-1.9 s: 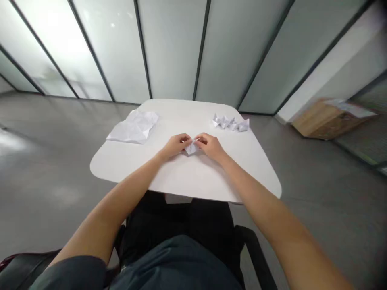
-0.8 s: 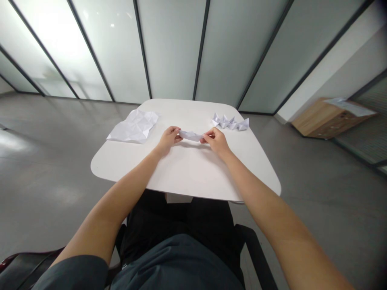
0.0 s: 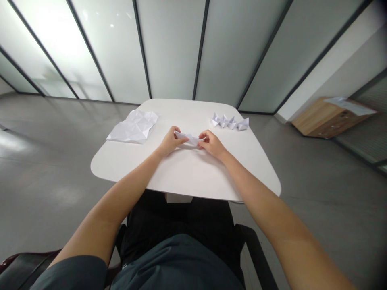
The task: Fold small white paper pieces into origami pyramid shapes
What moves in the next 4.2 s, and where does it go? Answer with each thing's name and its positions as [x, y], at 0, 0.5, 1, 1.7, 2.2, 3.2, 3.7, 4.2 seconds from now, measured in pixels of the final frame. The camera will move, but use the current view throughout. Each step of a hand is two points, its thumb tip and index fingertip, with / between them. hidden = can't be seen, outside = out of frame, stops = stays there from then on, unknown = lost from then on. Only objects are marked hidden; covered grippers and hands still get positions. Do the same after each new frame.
small white origami boat: [190, 139] [191, 140] [191, 141] [190, 140] [190, 143] [202, 127] [207, 119] [210, 118]
left hand: [187, 139]/[180, 133] [190, 142]/[187, 135] [191, 143]/[189, 138] [179, 140]/[181, 133] [179, 141]/[183, 139] [173, 140]/[178, 138] stops
right hand: [196, 142]/[200, 138] [193, 144]/[194, 142] [193, 145]/[194, 144] [200, 145]/[197, 140] [199, 145]/[196, 142] [207, 130]/[206, 128] [211, 120]/[210, 120] [212, 130]/[210, 128]

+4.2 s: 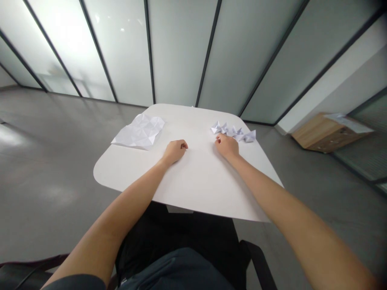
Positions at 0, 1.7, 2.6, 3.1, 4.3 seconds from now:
creased white paper sheet: [140, 131] hidden [196, 156] [195, 156] [202, 151]
right hand: [219, 140]/[217, 138] [220, 147]/[219, 144] [208, 158]/[207, 148] [209, 164]/[208, 148] [221, 146]/[224, 149]

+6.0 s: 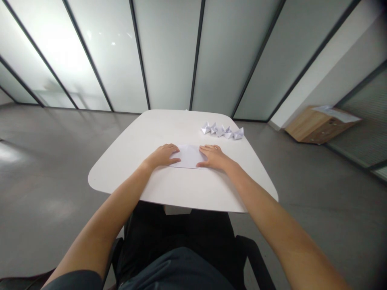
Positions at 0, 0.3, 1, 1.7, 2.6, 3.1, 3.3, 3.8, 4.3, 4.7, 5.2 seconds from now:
creased white paper sheet: [189, 156] [188, 157] [187, 156] [186, 155] [189, 152] [196, 151] [195, 151] [196, 144] [190, 145] [187, 152] [188, 153]
left hand: [179, 160]/[179, 152] [177, 166]/[176, 147] [177, 158]/[175, 144] [169, 143]/[168, 140] [180, 142]/[186, 143] [190, 159]/[196, 149] [184, 150]/[187, 139] [178, 142]/[177, 134] [175, 143]/[174, 139] [171, 150]/[169, 145] [173, 152]/[175, 144]
right hand: [196, 166]/[197, 150] [199, 170]/[198, 148] [197, 167]/[196, 150] [193, 161]/[191, 152] [194, 155]/[191, 145] [198, 148]/[193, 146] [199, 149]/[196, 147] [209, 142]/[206, 137] [204, 146]/[205, 145] [202, 155]/[205, 146] [202, 155]/[205, 143]

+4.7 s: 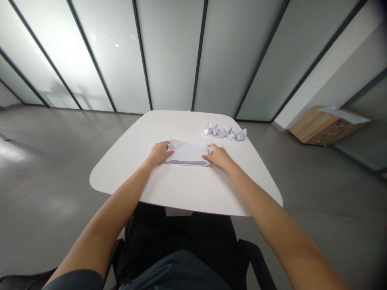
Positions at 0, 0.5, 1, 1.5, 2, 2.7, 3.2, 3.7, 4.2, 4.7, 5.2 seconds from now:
left hand: [172, 151]/[171, 146] [175, 153]/[177, 145] [180, 154]/[182, 155] [178, 156]/[186, 150] [183, 157]/[186, 149] [184, 157]/[188, 150] [184, 157]/[190, 149] [185, 157]/[190, 152] [186, 158]/[189, 157] [184, 157]/[189, 153] [183, 163]/[185, 157]
right hand: [204, 157]/[207, 147] [204, 157]/[207, 144] [204, 156]/[203, 148] [204, 156]/[202, 149] [205, 166]/[202, 152] [206, 159]/[204, 150] [206, 159]/[197, 156] [198, 158]/[196, 158] [200, 159]/[194, 161] [198, 160]/[194, 158] [197, 168]/[195, 159]

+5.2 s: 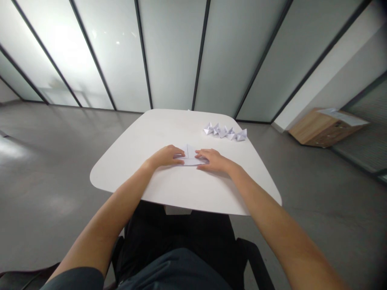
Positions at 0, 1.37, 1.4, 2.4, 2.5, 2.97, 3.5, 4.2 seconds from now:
left hand: [183, 162]/[185, 156] [174, 155]/[178, 154] [174, 155]/[178, 154] [177, 156]/[180, 146] [176, 156]/[180, 146] [178, 154]/[179, 150] [176, 149]/[179, 148] [175, 155]/[182, 153]
right hand: [198, 168]/[195, 158] [203, 159]/[198, 150] [203, 158]/[198, 151] [202, 158]/[199, 153] [202, 158]/[199, 153] [203, 157]/[202, 152] [206, 149]/[204, 149] [207, 157]/[198, 155]

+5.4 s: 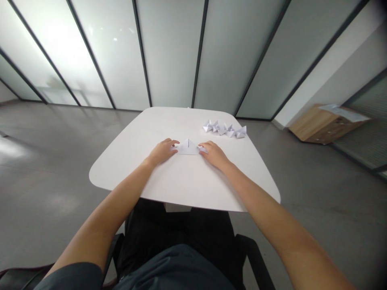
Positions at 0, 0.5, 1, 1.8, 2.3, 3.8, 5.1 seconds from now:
left hand: [176, 150]/[180, 144] [180, 154]/[188, 154] [181, 152]/[186, 152] [182, 153]/[184, 148] [182, 151]/[186, 150] [184, 142]/[188, 138] [183, 136]/[183, 137]
right hand: [201, 152]/[198, 146] [200, 153]/[189, 152] [197, 152]/[192, 153] [203, 154]/[200, 152] [199, 154]/[198, 152] [199, 143]/[196, 140] [196, 147]/[192, 137]

